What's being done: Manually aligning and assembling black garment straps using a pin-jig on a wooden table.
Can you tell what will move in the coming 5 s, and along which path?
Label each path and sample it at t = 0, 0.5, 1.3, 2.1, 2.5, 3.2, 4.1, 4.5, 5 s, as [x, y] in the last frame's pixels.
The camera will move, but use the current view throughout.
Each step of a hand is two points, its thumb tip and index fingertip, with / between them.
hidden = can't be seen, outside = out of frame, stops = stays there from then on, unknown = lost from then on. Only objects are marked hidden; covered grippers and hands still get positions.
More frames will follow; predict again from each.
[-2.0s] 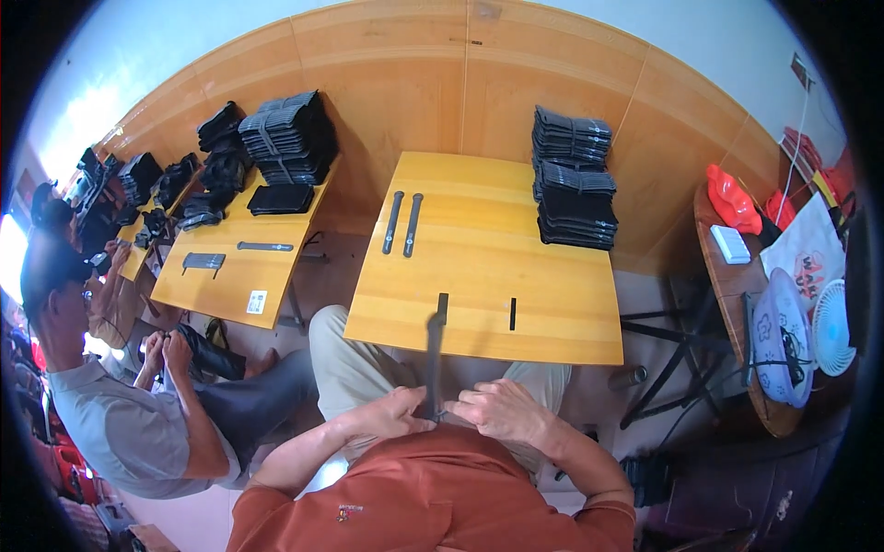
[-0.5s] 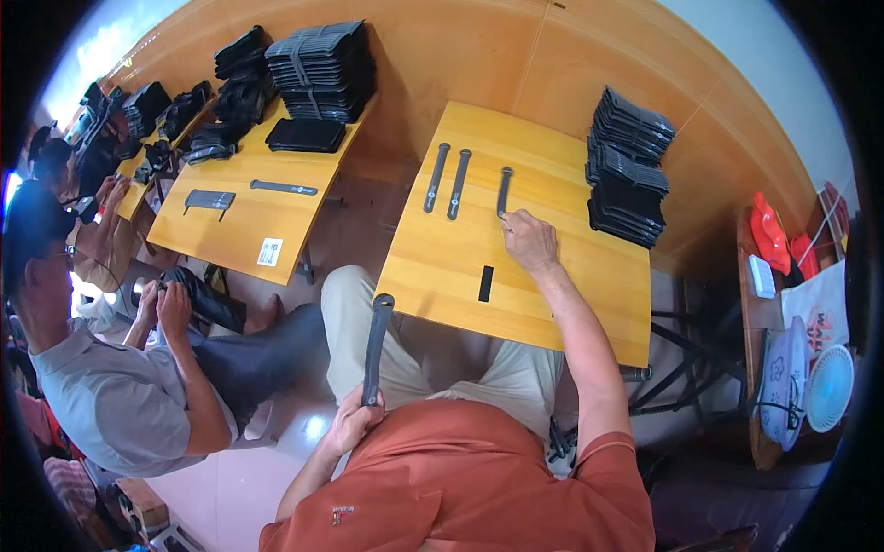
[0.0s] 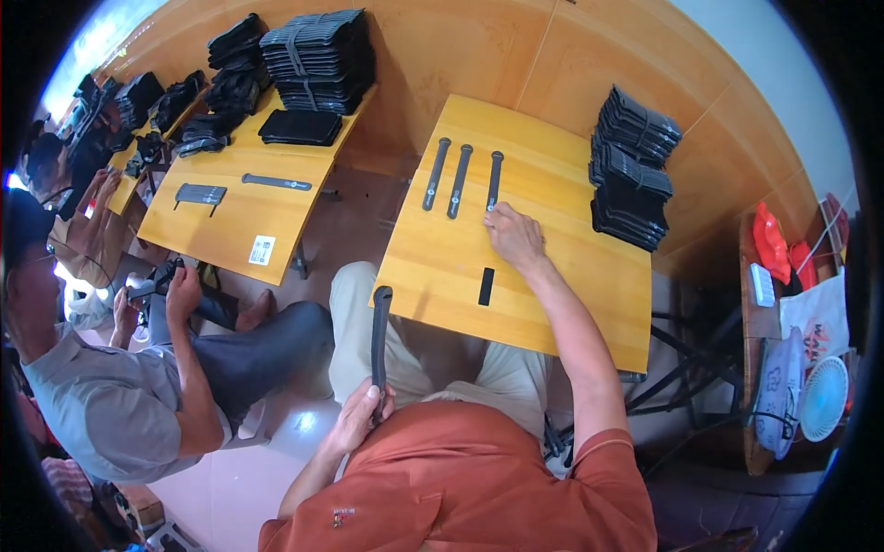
bundle of black straps: [378, 348] [382, 346] [384, 327] [393, 336] [387, 342] [388, 372] [393, 360] [430, 350] [442, 332]
left hand: [374, 389]/[391, 394] [403, 387]/[412, 378] [436, 358]/[437, 346] [452, 364]/[449, 337] [450, 361]/[443, 337] [450, 365]/[441, 344] [452, 391]/[445, 379] [437, 409]/[440, 400] [442, 405]/[449, 398]
right hand: [489, 222]/[489, 221] [474, 217]/[477, 216] [494, 301]/[487, 283] [480, 376]/[474, 359] [477, 373]/[469, 357] [471, 367]/[466, 350] [476, 393]/[457, 383] [473, 403]/[458, 392] [452, 404]/[454, 395]

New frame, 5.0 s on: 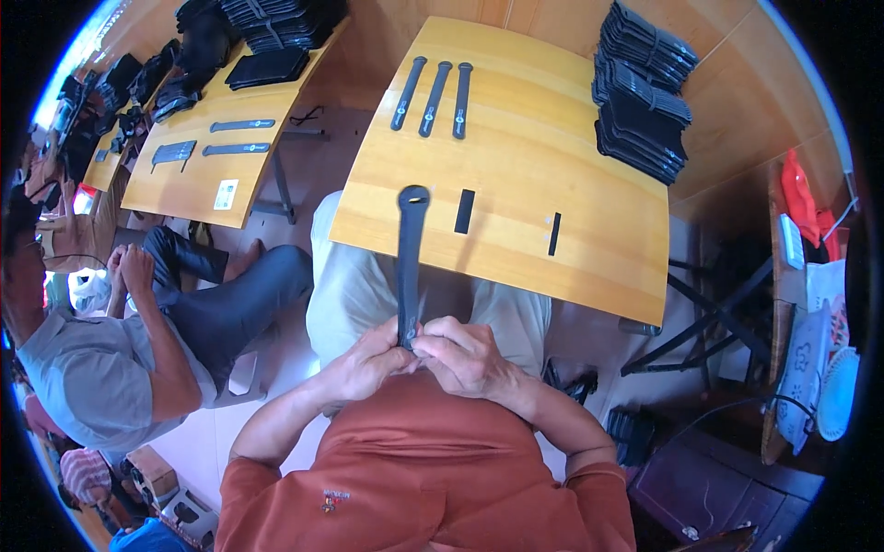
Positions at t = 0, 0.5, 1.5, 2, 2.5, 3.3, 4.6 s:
bundle of black straps: [409, 266] [420, 322] [352, 293] [357, 286] [332, 277] [330, 291] [330, 316]
black strap with logo: hidden [576, 235] [501, 96] [493, 95] [492, 103] stops
small metal pin tool: hidden [698, 188] hidden hidden [510, 227] [424, 315] [419, 308]
left hand: [412, 354]/[420, 346] [364, 373]/[371, 370] [337, 345]/[359, 355] [365, 338]/[385, 336] [389, 321]/[395, 302] [406, 318]/[406, 288] [408, 314]/[399, 289]
right hand: [420, 353]/[420, 344] [665, 180]/[649, 178] [498, 139]/[496, 136] [487, 144]/[490, 136] [486, 225]/[488, 207] [435, 328]/[428, 307] [435, 321]/[428, 302]

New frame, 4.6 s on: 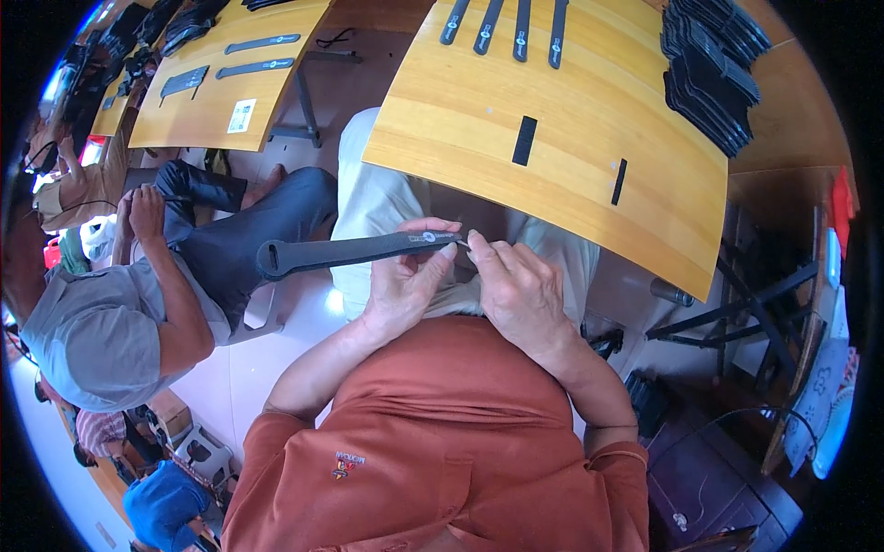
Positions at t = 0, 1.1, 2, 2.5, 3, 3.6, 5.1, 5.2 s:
bundle of black straps: [359, 250] [388, 241] [423, 240] [424, 206] [485, 233] [452, 259] [405, 206] [404, 203]
black strap with logo: hidden hidden hidden hidden [485, 297] [694, 104] [589, 45] [589, 45]
small metal pin tool: [464, 246] hidden hidden hidden hidden hidden [582, 132] [576, 144]
left hand: [451, 252]/[442, 222] [458, 274]/[454, 254] [450, 308]/[456, 286] [459, 301]/[468, 274] [437, 312]/[450, 307] [421, 314]/[418, 312] [433, 284]/[447, 263] [434, 280]/[446, 256]
right hand: [482, 263]/[476, 241] [490, 281]/[469, 261] [496, 309]/[473, 290] [479, 300]/[477, 286] [510, 284]/[510, 279] [774, 110]/[769, 106] [568, 125]/[570, 108] [560, 139]/[562, 121]

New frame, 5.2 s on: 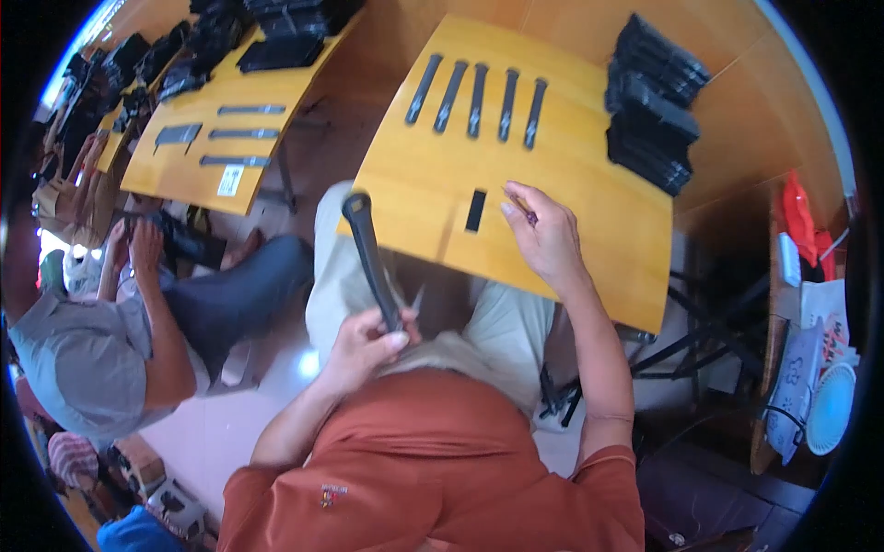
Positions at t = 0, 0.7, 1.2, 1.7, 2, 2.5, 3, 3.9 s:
bundle of black straps: [374, 268] [344, 293] [336, 304] [333, 329] [340, 361] [347, 356] [363, 366] [347, 299]
small metal pin tool: [522, 208] [436, 329] [436, 332] [433, 329] [432, 328] [433, 325] [434, 317] hidden
left hand: [401, 334]/[412, 314] [414, 328]/[417, 299] [417, 333]/[417, 307] [420, 336]/[416, 311] [424, 333]/[422, 316] [423, 334]/[421, 319] [423, 326]/[421, 313] [422, 323]/[419, 307]
right hand: [508, 205]/[510, 189] [446, 343]/[440, 322] [446, 346]/[441, 328] [446, 342]/[439, 336] [442, 346]/[433, 352] [445, 337]/[438, 331] [440, 328]/[438, 322] [439, 330]/[433, 309]

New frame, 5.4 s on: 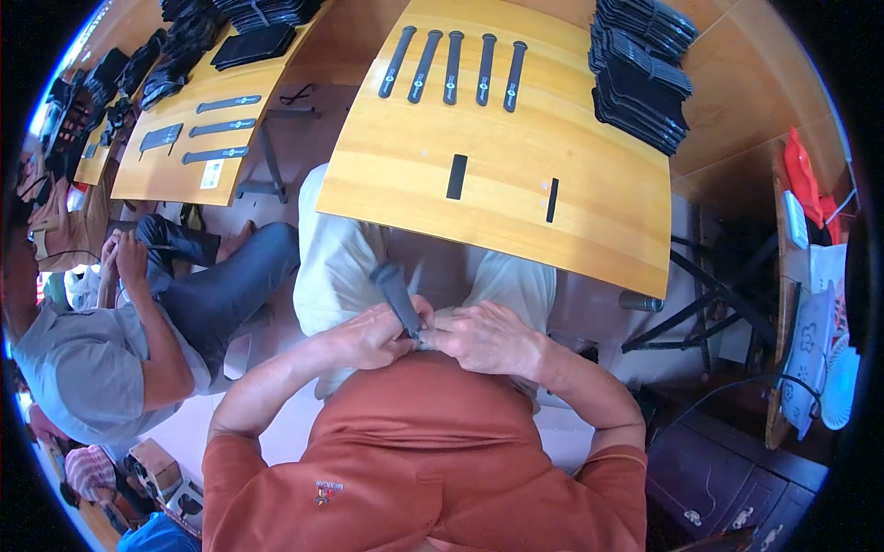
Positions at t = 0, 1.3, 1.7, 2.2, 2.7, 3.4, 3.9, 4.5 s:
bundle of black straps: [401, 301] [409, 247] [428, 263] [357, 278] [350, 267] [338, 284] [341, 278] [329, 247]
black strap with logo: hidden hidden hidden [626, 79] [599, 65] [543, 77] [539, 75] [534, 86]
left hand: [410, 347]/[427, 322] [405, 335]/[416, 320] [395, 337]/[404, 335] [345, 346]/[351, 348] [336, 319]/[368, 325] [366, 334]/[379, 319] [380, 331]/[389, 315] [393, 286]/[395, 274]
right hand: [447, 340]/[440, 333] [415, 326]/[419, 321] [427, 316]/[426, 313] [718, 100]/[714, 102] [648, 72]/[651, 72] [533, 118]/[536, 113] [529, 119]/[535, 112] [439, 290]/[432, 274]

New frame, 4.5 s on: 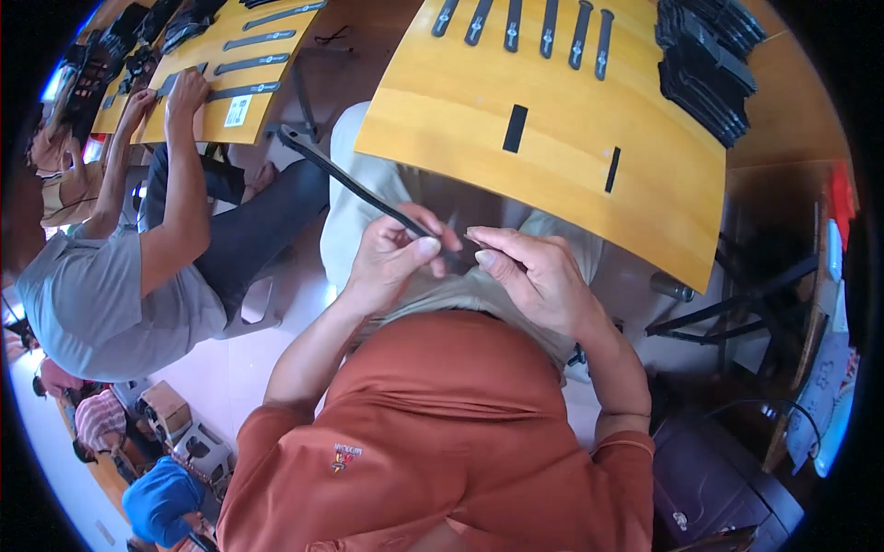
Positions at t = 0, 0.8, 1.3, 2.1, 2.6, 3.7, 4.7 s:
bundle of black straps: [366, 196] [356, 228] [352, 268] [372, 291] [381, 301] [394, 266] [401, 225]
small metal pin tool: [477, 241] [460, 265] [460, 261] [470, 255] [474, 259] hidden hidden
left hand: [435, 244]/[437, 230] [429, 255]/[431, 240] [443, 262]/[438, 251] [459, 261]/[452, 244] [466, 268]/[461, 258] [457, 296]/[457, 280] [453, 303]/[457, 290]
right hand: [486, 254]/[479, 235] [472, 278]/[474, 271] [469, 275]/[477, 273] [475, 264]/[476, 256] [485, 272]/[488, 267] [489, 294]/[468, 281] [466, 295]/[466, 287]

